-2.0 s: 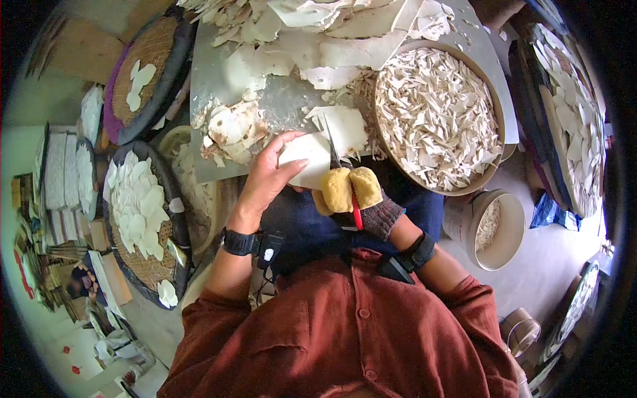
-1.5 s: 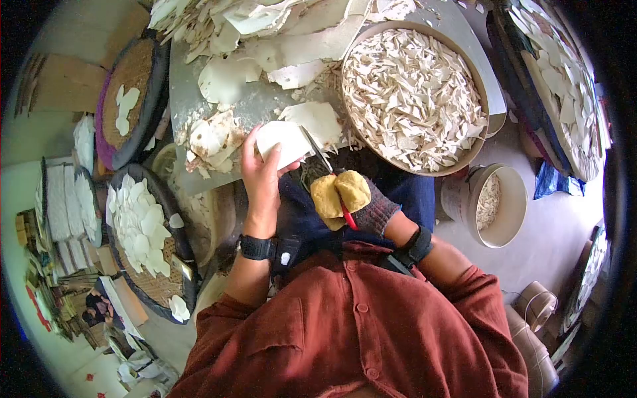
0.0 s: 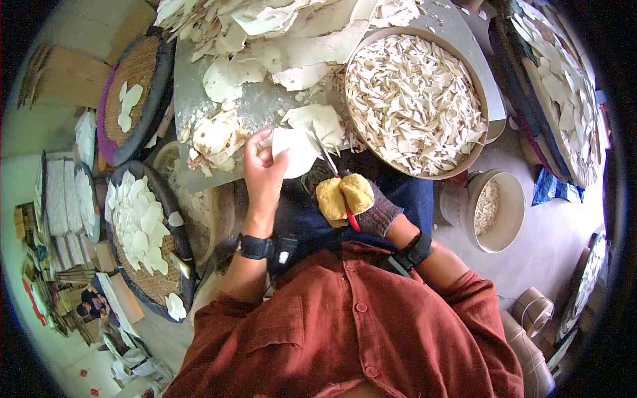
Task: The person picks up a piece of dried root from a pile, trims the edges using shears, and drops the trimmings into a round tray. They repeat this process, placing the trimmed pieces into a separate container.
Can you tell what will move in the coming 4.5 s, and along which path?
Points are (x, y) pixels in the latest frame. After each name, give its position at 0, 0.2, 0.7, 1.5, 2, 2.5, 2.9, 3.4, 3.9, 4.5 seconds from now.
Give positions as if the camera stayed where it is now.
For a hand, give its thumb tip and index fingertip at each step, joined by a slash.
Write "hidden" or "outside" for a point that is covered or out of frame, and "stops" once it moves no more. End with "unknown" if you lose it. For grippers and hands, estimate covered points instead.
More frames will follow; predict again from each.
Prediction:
shears with yellow padded handles: (337, 177) (334, 185) (330, 191) (364, 205) (343, 228) (343, 229) (347, 228) (350, 190) (335, 168) (334, 172)
white dried root slice: (296, 151) (282, 147) (290, 161) hidden hidden hidden hidden hidden hidden hidden
squarish dried root slice: (318, 123) (318, 123) (318, 123) (318, 123) (321, 128) (271, 114) (262, 138) (264, 149) (289, 143) (294, 146)
left hand: (288, 152)/(273, 132) (276, 148)/(264, 134) (285, 155)/(288, 138) (304, 54)/(313, 44) (295, 130)/(304, 100) (252, 123)/(252, 117) (247, 160)/(243, 145) (255, 165)/(254, 150) (288, 157)/(262, 131) (289, 153)/(278, 127)
right hand: (332, 201)/(323, 193) (331, 218)/(327, 204) (327, 209)/(325, 201) (375, 222)/(358, 229) (341, 225)/(339, 229) (341, 229)/(337, 232) (347, 233)/(340, 228) (356, 201)/(345, 204) (323, 203)/(317, 190) (326, 206)/(319, 192)

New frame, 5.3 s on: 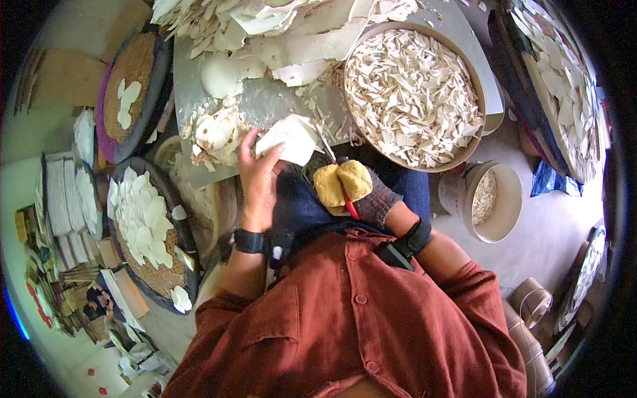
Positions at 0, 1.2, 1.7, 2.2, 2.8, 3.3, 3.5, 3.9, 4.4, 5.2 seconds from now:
shears with yellow padded handles: (335, 166) (336, 165) (335, 168) (337, 163) (331, 178) (339, 185) (332, 188) (346, 187) (346, 189) (375, 169)
squarish dried root slice: (290, 139) (295, 138) (299, 139) (302, 157) (272, 153) (135, 214) hidden hidden hidden hidden
irregular lobed root slice: (225, 74) (225, 74) (225, 74) (225, 74) (225, 74) (225, 74) (225, 74) (234, 74) (200, 91) (340, 103)
left hand: (280, 147)/(260, 131) (286, 138)/(273, 124) (297, 142)/(286, 123) (296, 154)/(294, 135) (268, 151)/(263, 131) (141, 220)/(138, 215) (150, 126)/(153, 117) (210, 78)/(208, 87) (181, 102)/(187, 95) (324, 108)/(320, 88)
right hand: (328, 189)/(323, 181) (327, 195)/(322, 184) (325, 194)/(321, 186) (329, 188)/(324, 176) (338, 192)/(324, 190) (341, 207)/(337, 204) (337, 208)/(332, 205) (345, 212)/(346, 206) (343, 208)/(339, 206) (377, 185)/(367, 177)

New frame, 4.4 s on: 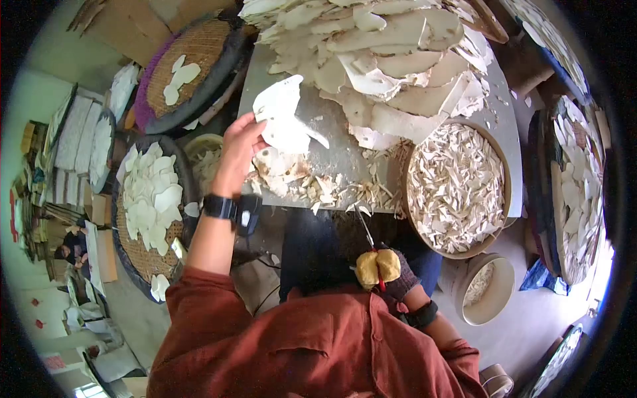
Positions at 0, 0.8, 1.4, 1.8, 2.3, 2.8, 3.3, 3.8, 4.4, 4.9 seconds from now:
shears with yellow padded handles: (374, 251) (411, 245) (437, 253) (432, 253) (425, 245) (417, 250) (419, 253) (408, 241) (361, 252) (363, 252)
irregular lobed root slice: (284, 117) (405, 183) (448, 195) (428, 189) (418, 186) (411, 181) (413, 191) (374, 208) (294, 213) (281, 231)
left hand: (265, 121)/(270, 115) (397, 186)/(396, 165) (435, 181)/(447, 178) (423, 201)/(416, 168) (419, 207)/(406, 173) (414, 201)/(400, 165) (414, 209)/(408, 172) (363, 217)/(355, 184) (273, 227)/(263, 202) (256, 231)/(265, 205)
right hand: (367, 267)/(363, 263) (408, 258)/(402, 250) (432, 269)/(428, 258) (432, 266)/(423, 257) (422, 257)/(415, 243) (390, 279)/(399, 261) (399, 279)/(402, 262) (396, 257)/(390, 245) (364, 264)/(353, 264) (360, 269)/(356, 265)

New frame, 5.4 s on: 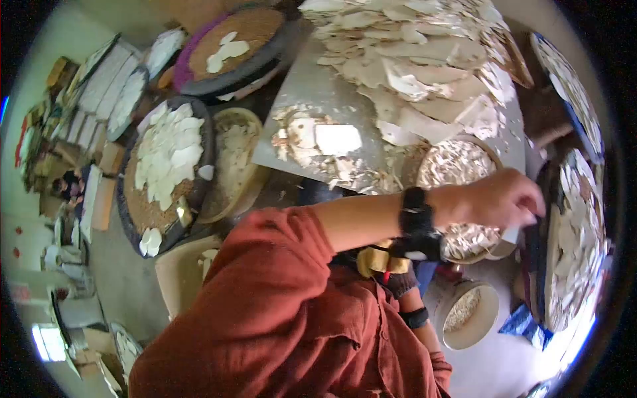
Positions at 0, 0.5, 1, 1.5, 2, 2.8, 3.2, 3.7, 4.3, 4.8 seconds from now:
shears with yellow padded handles: (382, 259) (385, 243) (385, 231) (404, 220) (414, 241) (423, 244) (416, 243) (409, 243) (421, 245) (413, 245)
rectangular white root slice: (337, 138) (345, 140) (338, 123) (384, 183) (409, 188) (412, 199) (412, 205) (412, 198) (409, 203) (406, 184)
left hand: (531, 220)/(537, 210) (326, 152)/(340, 134) (324, 122)/(327, 120) (374, 182)/(375, 164) (414, 190)/(412, 167) (420, 200)/(422, 178) (421, 206)/(425, 186) (417, 199)/(421, 178) (416, 201)/(421, 187) (415, 183)/(411, 160)
right hand: (376, 252)/(373, 244) (388, 243)/(378, 243) (387, 234)/(380, 235) (408, 229)/(399, 218) (394, 257)/(399, 242) (399, 260)/(408, 247) (397, 255)/(399, 244) (394, 253)/(394, 244) (407, 256)/(406, 247) (398, 257)/(397, 248)

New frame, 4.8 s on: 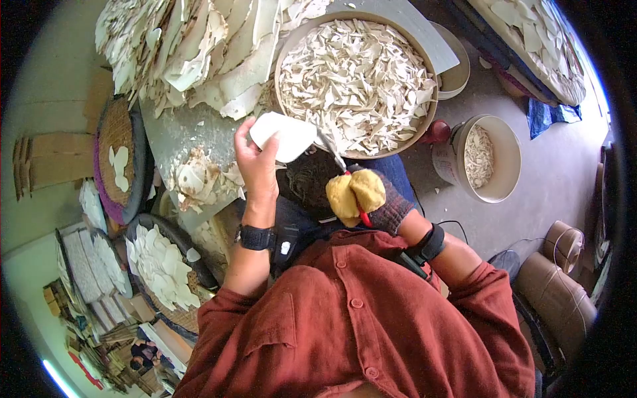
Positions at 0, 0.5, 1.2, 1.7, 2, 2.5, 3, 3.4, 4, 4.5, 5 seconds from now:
shears with yellow padded handles: (347, 174) (344, 170) (363, 204) (329, 202) (329, 203) (336, 210) (340, 207) (340, 201) (284, 189) (288, 194) (292, 216)
rectangular white root slice: (283, 136) (295, 147) hidden hidden hidden hidden hidden hidden hidden hidden hidden
small white root chip: hidden hidden hidden hidden hidden hidden hidden (184, 116) (239, 178) (238, 187) hidden
left hand: (277, 134)/(258, 118) (288, 144)/(281, 119) (234, 68)/(242, 59) (150, 102)/(155, 98) (147, 84)/(150, 84) (165, 39)/(152, 25) (174, 78)/(164, 75) (181, 121)/(176, 117) (233, 180)/(225, 168) (231, 185)/(230, 179) (197, 177)/(193, 169)
right hand: (342, 199)/(336, 192) (340, 193)/(333, 188) (347, 192)/(339, 189) (320, 189)/(309, 197) (318, 190)/(310, 198) (326, 207)/(316, 203) (332, 208)/(322, 202) (334, 192)/(324, 197) (291, 192)/(277, 198) (294, 214)/(289, 211) (287, 214)/(290, 219)

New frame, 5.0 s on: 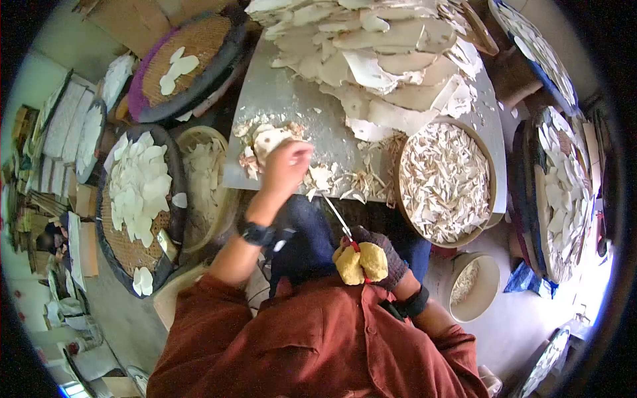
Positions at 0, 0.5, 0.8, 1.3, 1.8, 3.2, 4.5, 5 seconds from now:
shears with yellow padded handles: (353, 244) (363, 256) (374, 261) (367, 256) (375, 259) (398, 232) (404, 241) (408, 241)
large broad root slice: (398, 116) (398, 116) (398, 116) (398, 116) (398, 116) (376, 176) (395, 182) (394, 174)
left hand: (306, 155)/(309, 146) (369, 159)/(364, 156) (381, 183)/(381, 164) (334, 137)/(331, 136) (388, 120)/(391, 126) (369, 181)/(341, 153) (381, 180)/(383, 185) (381, 177)/(383, 181)
right hand: (353, 240)/(348, 245) (360, 257)/(356, 253) (361, 265)/(359, 251) (362, 255)/(355, 249) (372, 254)/(364, 253) (376, 260)/(383, 244) (402, 255)/(393, 244) (404, 256)/(400, 247)

